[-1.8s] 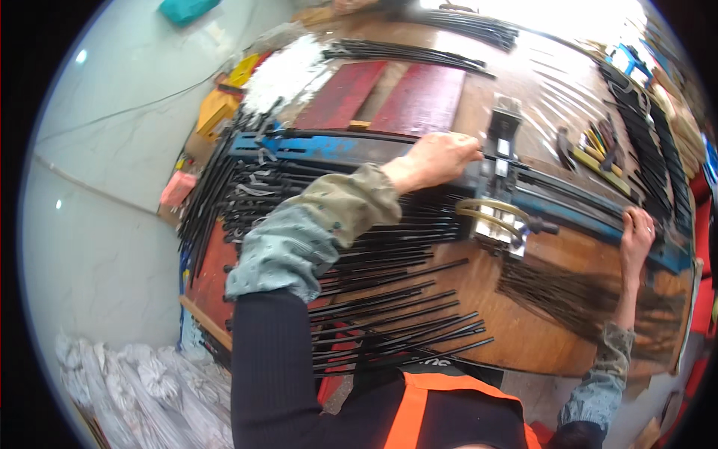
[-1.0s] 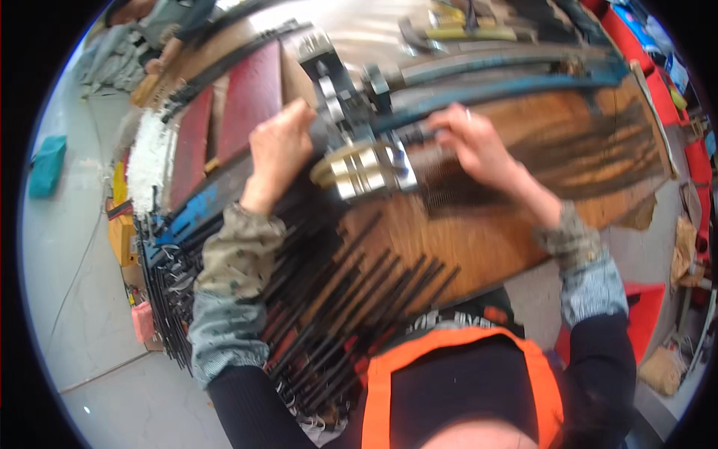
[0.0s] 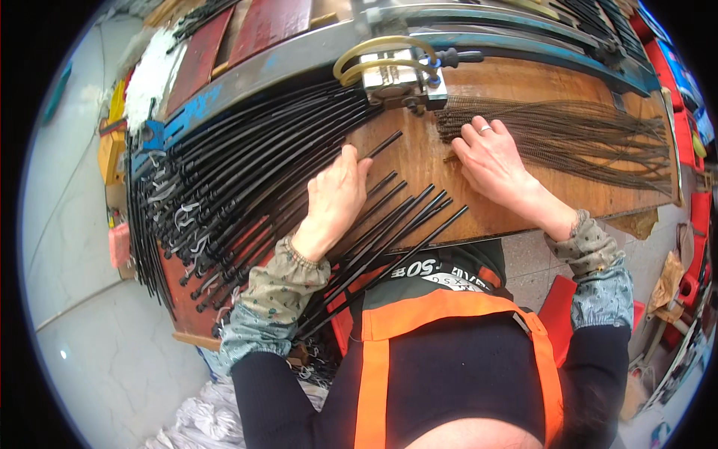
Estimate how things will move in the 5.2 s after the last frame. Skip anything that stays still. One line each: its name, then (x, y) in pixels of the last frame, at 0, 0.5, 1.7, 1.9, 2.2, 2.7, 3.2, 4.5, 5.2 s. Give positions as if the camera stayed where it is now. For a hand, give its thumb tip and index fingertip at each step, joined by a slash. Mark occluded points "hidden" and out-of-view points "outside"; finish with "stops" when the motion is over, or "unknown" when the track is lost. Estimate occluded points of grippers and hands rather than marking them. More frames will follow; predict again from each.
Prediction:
black umbrella shaft: (309, 204) (352, 208) (453, 21) (419, 18) (368, 22) (174, 30) (154, 134) (236, 60) (278, 47)
long coil spring: (555, 163) (554, 169) (603, 101) (593, 103) (577, 98) outside outside (500, 23) hidden
left hand: (369, 164)/(358, 166) (410, 180)/(404, 178) (480, 43)/(504, 34) (443, 34)/(483, 20) (400, 35)/(445, 17) outside (167, 103)/(163, 94) (353, 25)/(348, 23) (343, 27)/(331, 31)
right hand: (472, 156)/(468, 149) (460, 169)/(451, 154) (567, 72)/(575, 58) (544, 82)/(557, 46) (522, 68)/(526, 39) (510, 40)/(507, 29) (339, 23)/(345, 20) (575, 39)/(576, 35) (477, 74)/(473, 57)

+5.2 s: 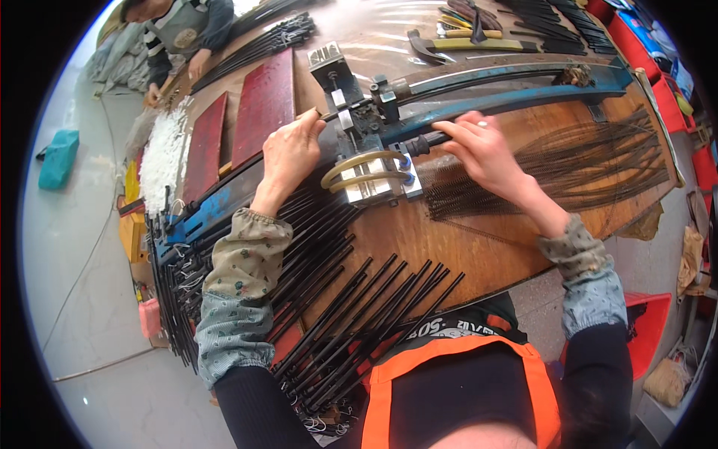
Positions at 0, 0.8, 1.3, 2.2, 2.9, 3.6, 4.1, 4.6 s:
black umbrella shaft: hidden (309, 310) (314, 323) (333, 161) (304, 171) (169, 244) (181, 239) (243, 167)
long coil spring: hidden (542, 216) (479, 219) (543, 145) (514, 157) (239, 21) (344, 60) (468, 67)
metal sliding carriage: (384, 98) (384, 98) (384, 98) (384, 98) (384, 98) (384, 98) (384, 98) (572, 59)
left hand: (322, 123)/(312, 127) (332, 261)/(327, 262) (354, 290)/(350, 278) (365, 156)/(399, 123) (337, 156)/(378, 125) (175, 219)/(169, 209) (208, 205)/(204, 190) (321, 122)/(310, 121)
right hand: (449, 144)/(442, 128) (477, 232)/(445, 213) (383, 260)/(379, 245) (495, 130)/(508, 92) (446, 143)/(438, 116) (324, 114)/(328, 110) (463, 61)/(456, 61) (539, 60)/(539, 58)

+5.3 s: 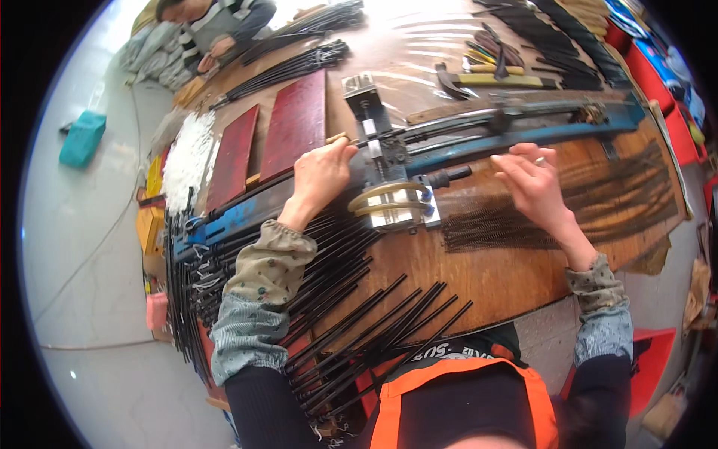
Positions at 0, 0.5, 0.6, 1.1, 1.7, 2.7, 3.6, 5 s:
black umbrella shaft: (297, 171) (301, 170) (298, 170) (269, 142) hidden hidden hidden hidden
black umbrella shaft: hidden hidden hidden hidden (337, 308) (431, 160) (429, 135) (195, 238)
long coil spring: hidden hidden hidden hidden (539, 245) (602, 175) (579, 154) (301, 38)
left hand: (353, 147)/(342, 153) (352, 147)/(341, 151) (353, 144)/(342, 148) (320, 230)/(314, 231) (373, 288)/(369, 286) (469, 166)/(505, 144) (448, 137)/(460, 123) (205, 217)/(201, 205)
right hand: (505, 172)/(500, 154) (463, 187)/(459, 173) (462, 194)/(458, 176) (456, 239)/(451, 227) (444, 261)/(445, 254) (568, 168)/(577, 140) (574, 196)/(571, 169) (353, 133)/(353, 129)

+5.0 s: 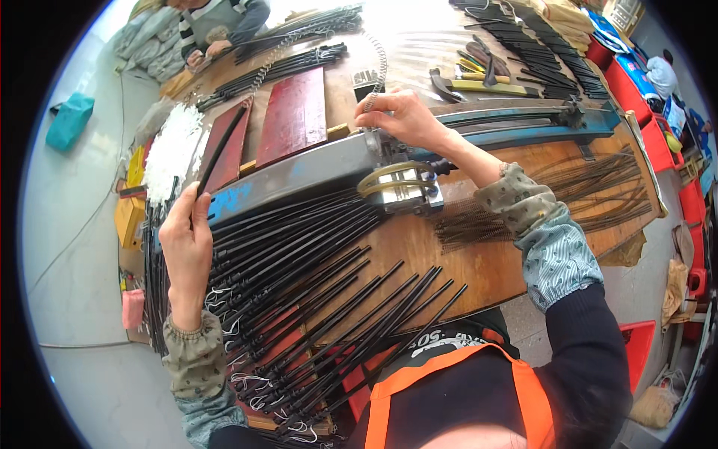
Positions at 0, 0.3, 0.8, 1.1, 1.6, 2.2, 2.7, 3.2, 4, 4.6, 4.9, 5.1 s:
black umbrella shaft: (191, 213) (202, 213) (198, 218) (202, 215) (271, 162) (274, 164) (291, 158) (299, 157) hidden hidden hidden hidden
black umbrella shaft: hidden hidden hidden hidden hidden hidden hidden hidden (301, 284) (342, 285) (366, 276) (387, 232)
long coil spring: (320, 27) (319, 30) (299, 27) (309, 44) (456, 113) (474, 113) hidden hidden hidden hidden hidden hidden
long coil spring: hidden hidden hidden hidden hidden hidden hidden hidden (522, 198) (536, 219) (541, 225) (551, 205)
metal sliding carriage: (569, 114) (569, 114) (569, 114) (569, 114) (560, 99) (567, 108) stops
left hand: (205, 190)/(200, 179) (218, 192)/(212, 183) (214, 196)/(208, 187) (217, 194)/(211, 186) (315, 153)/(314, 143) (352, 142)/(345, 139) (346, 137)/(336, 139) (342, 136)/(334, 137) (348, 243)/(340, 237) (372, 274)/(376, 259) (388, 268)/(397, 250) (404, 229)/(417, 213)
right hand: (358, 118)/(357, 116) (347, 123)/(347, 119) (347, 117)/(347, 117) (345, 141)/(348, 141) (525, 105)/(523, 102) (534, 106)/(536, 104) (492, 160)/(488, 147) (450, 168)/(448, 157) (478, 216)/(473, 211) (442, 232)/(436, 226) (463, 241)/(448, 226) (485, 207)/(483, 180)

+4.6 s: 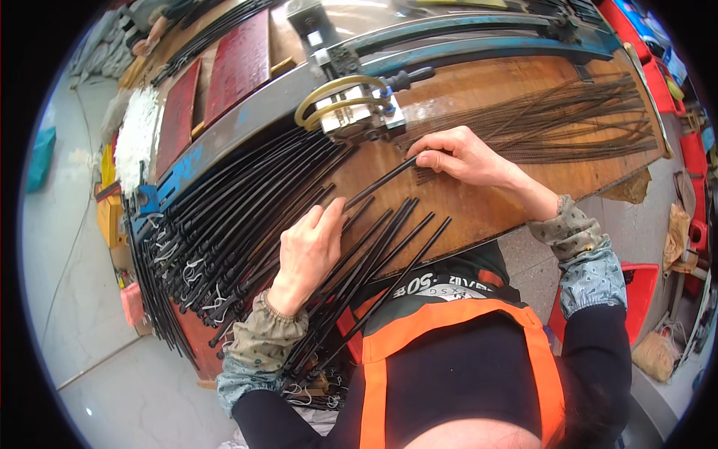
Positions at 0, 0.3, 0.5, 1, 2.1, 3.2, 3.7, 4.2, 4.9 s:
black umbrella shaft: (309, 236) (333, 222) (343, 169) (365, 48) (168, 111) (162, 188) (219, 112) (215, 120) (238, 102)
long coil spring: (533, 144) (540, 152) (551, 129) (556, 95) outside outside (442, 28) (447, 29) hidden
left hand: (342, 218)/(343, 201) (357, 209)/(365, 187) (364, 163)/(378, 141) (410, 63)/(426, 44) (179, 93)/(178, 71) (169, 169)/(162, 153) (272, 87)/(270, 77) (300, 74)/(296, 69) (296, 71)/(289, 75)
right hand: (418, 162)/(412, 154) (445, 170)/(422, 153) (468, 130)/(462, 97) (491, 72)/(492, 39) (468, 45)/(460, 36) (278, 71)/(281, 67) (509, 20)/(510, 19) (513, 21)/(517, 20) (462, 87)/(455, 65)

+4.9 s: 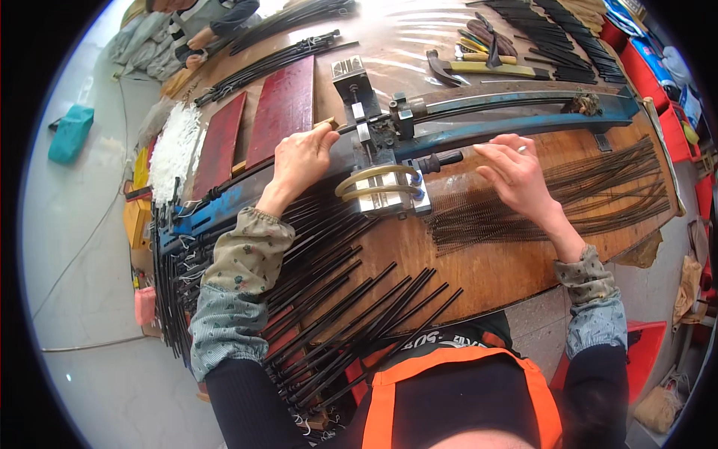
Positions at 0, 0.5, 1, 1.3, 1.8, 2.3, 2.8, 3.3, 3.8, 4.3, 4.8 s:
black umbrella shaft: (280, 155) (289, 149) (222, 131) hidden hidden hidden hidden hidden hidden hidden hidden
black umbrella shaft: hidden hidden (295, 277) (288, 280) (343, 281) (387, 164) (423, 131) (336, 160) (311, 213) (314, 211) (323, 231)
long coil spring: hidden hidden hidden (539, 220) (565, 229) (563, 174) (589, 156) (560, 159) (553, 184) (552, 199) (541, 223)
left hand: (336, 133)/(328, 135) (337, 125)/(326, 127) (330, 242)/(316, 240) (346, 250)/(339, 248) (408, 267)/(401, 262) (425, 177)/(448, 154) (463, 148)/(479, 131) (386, 153)/(402, 134) (368, 214)/(364, 207) (363, 210)/(376, 183) (374, 233)/(373, 214)
right hand: (485, 165)/(480, 144) (453, 188)/(456, 167) (459, 229)/(466, 219) (453, 217)/(464, 218) (455, 250)/(445, 233) (532, 168)/(539, 141) (557, 144)/(568, 121) (527, 151)/(528, 140) (502, 171)/(511, 170) (500, 198)/(505, 192) (484, 218)/(490, 214)

